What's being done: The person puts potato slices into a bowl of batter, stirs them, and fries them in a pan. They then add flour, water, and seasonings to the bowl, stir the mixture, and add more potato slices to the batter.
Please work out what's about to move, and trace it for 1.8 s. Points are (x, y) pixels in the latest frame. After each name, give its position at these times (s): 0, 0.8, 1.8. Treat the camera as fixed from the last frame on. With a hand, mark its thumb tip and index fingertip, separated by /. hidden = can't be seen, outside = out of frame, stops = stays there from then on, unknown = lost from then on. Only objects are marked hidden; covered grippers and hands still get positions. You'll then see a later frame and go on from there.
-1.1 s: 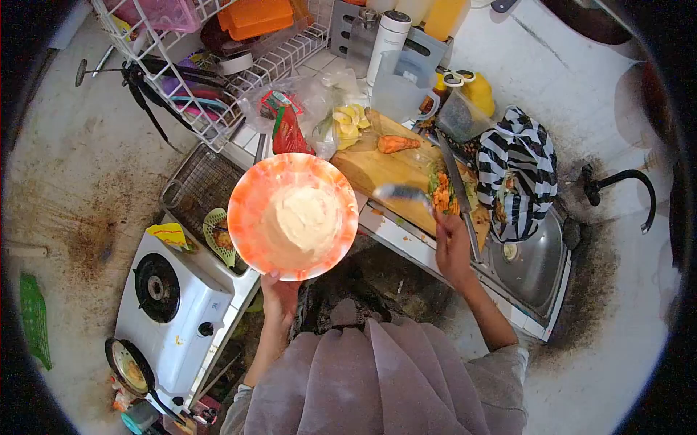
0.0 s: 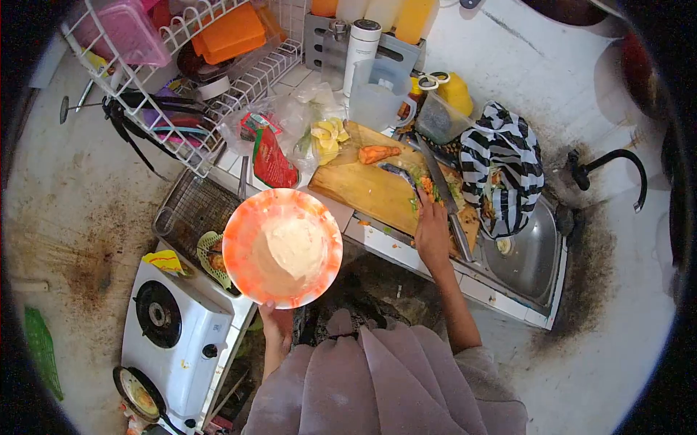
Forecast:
orange and white bowl of batter: (282, 248) (309, 236) (307, 237)
metal spoon: (405, 175) (382, 176) (382, 176)
left hand: (270, 300)/(268, 277) (290, 280)/(295, 264) (295, 279)/(295, 265)
right hand: (424, 217)/(423, 190) (399, 188)/(403, 175) (328, 129)/(333, 123)

